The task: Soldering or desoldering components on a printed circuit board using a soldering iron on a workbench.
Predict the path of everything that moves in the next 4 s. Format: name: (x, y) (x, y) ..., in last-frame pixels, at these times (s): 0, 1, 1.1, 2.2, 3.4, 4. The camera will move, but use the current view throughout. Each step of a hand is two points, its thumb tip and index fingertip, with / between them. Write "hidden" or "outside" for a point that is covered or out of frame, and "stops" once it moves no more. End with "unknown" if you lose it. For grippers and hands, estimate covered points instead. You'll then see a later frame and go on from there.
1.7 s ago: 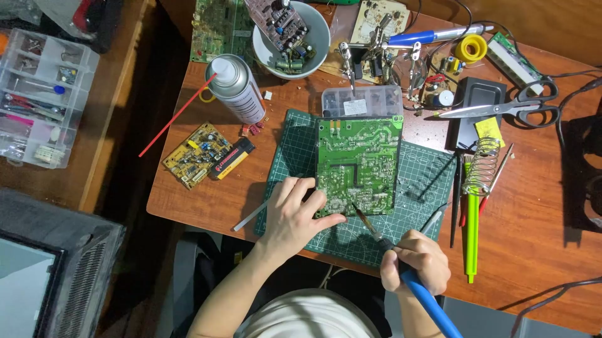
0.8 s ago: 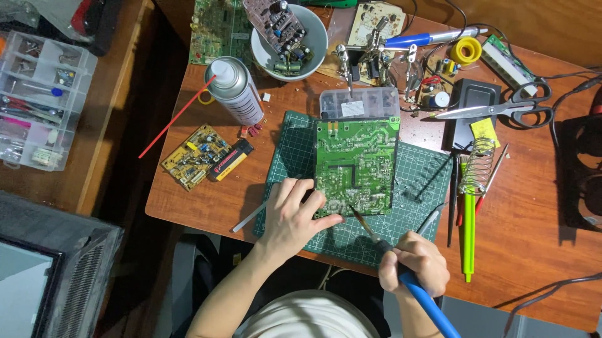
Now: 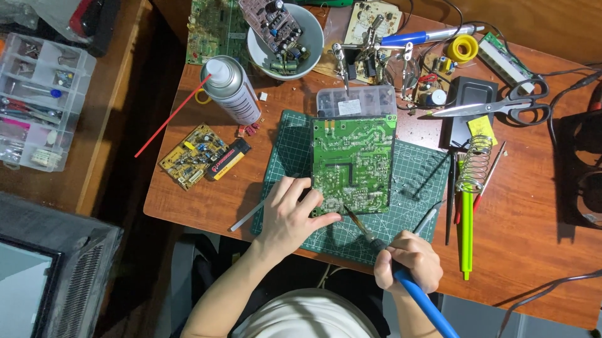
right hand: (385, 251)/(390, 260) (389, 248)/(395, 259) (388, 247)/(394, 258) (398, 253)/(402, 262) (384, 249)/(387, 262) (381, 249)/(387, 259)

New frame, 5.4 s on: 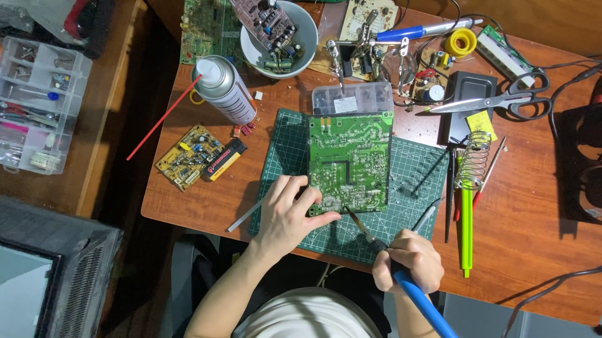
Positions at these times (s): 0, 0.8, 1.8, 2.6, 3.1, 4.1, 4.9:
blue soldering iron with black grip: (399, 272) (416, 276) (427, 254) (424, 256) (412, 268) (401, 273) (401, 274)
left hand: (340, 215)/(313, 202) (341, 221)/(313, 185) (288, 207)/(296, 201) (338, 212)/(324, 178) (328, 217)/(330, 185) (330, 217)/(329, 178) (331, 217)/(328, 178)
right hand: (382, 251)/(389, 258) (410, 258)/(412, 266) (417, 251)/(421, 230) (404, 240)/(416, 229) (397, 255)/(407, 250) (386, 253)/(391, 259) (388, 254)/(393, 259)

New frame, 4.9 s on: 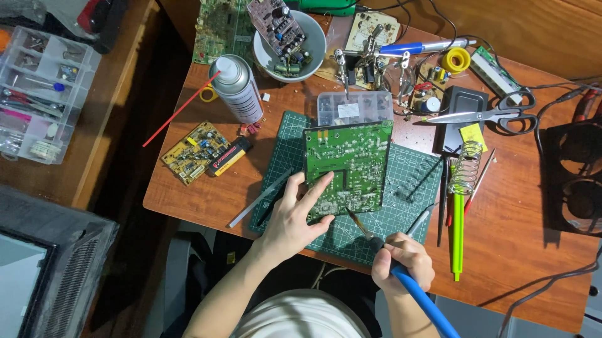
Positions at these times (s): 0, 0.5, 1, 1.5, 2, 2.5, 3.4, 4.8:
left hand: (331, 215)/(331, 177) (331, 218)/(331, 176) (331, 219)/(329, 174) (329, 219)/(334, 181) (328, 218)/(334, 186) stops

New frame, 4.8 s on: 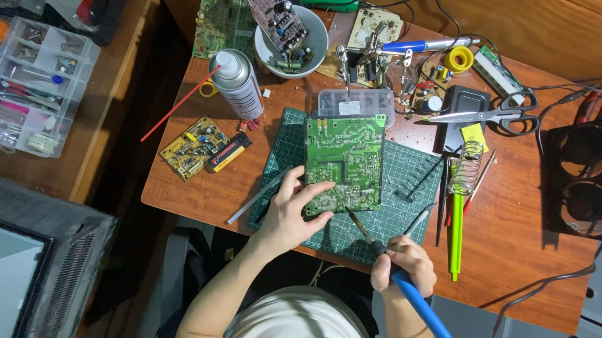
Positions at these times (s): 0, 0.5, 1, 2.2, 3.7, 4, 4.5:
blue soldering iron with black grip: (396, 274) (390, 275) (393, 276) (390, 277) stops
right hand: (384, 257)/(391, 261) (382, 255)/(387, 264) (384, 256)/(389, 265) (380, 260)/(383, 263) (375, 258)/(381, 266) stops

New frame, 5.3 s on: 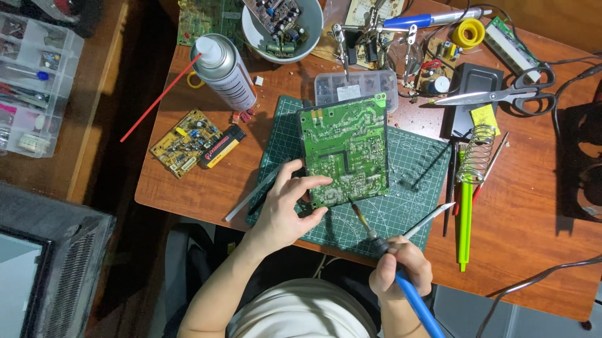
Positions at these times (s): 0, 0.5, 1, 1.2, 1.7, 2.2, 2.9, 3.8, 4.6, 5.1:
blue soldering iron with black grip: (398, 273) (408, 260) (410, 264) (407, 262) (400, 264) (395, 265) (396, 266) (393, 265) stops
right hand: (393, 258)/(397, 255) (392, 240)/(406, 240) (394, 243)/(404, 242) (391, 245)/(405, 241) (386, 253)/(400, 251) (383, 249)/(395, 255) (383, 251)/(394, 253) (380, 249)/(391, 256) stops

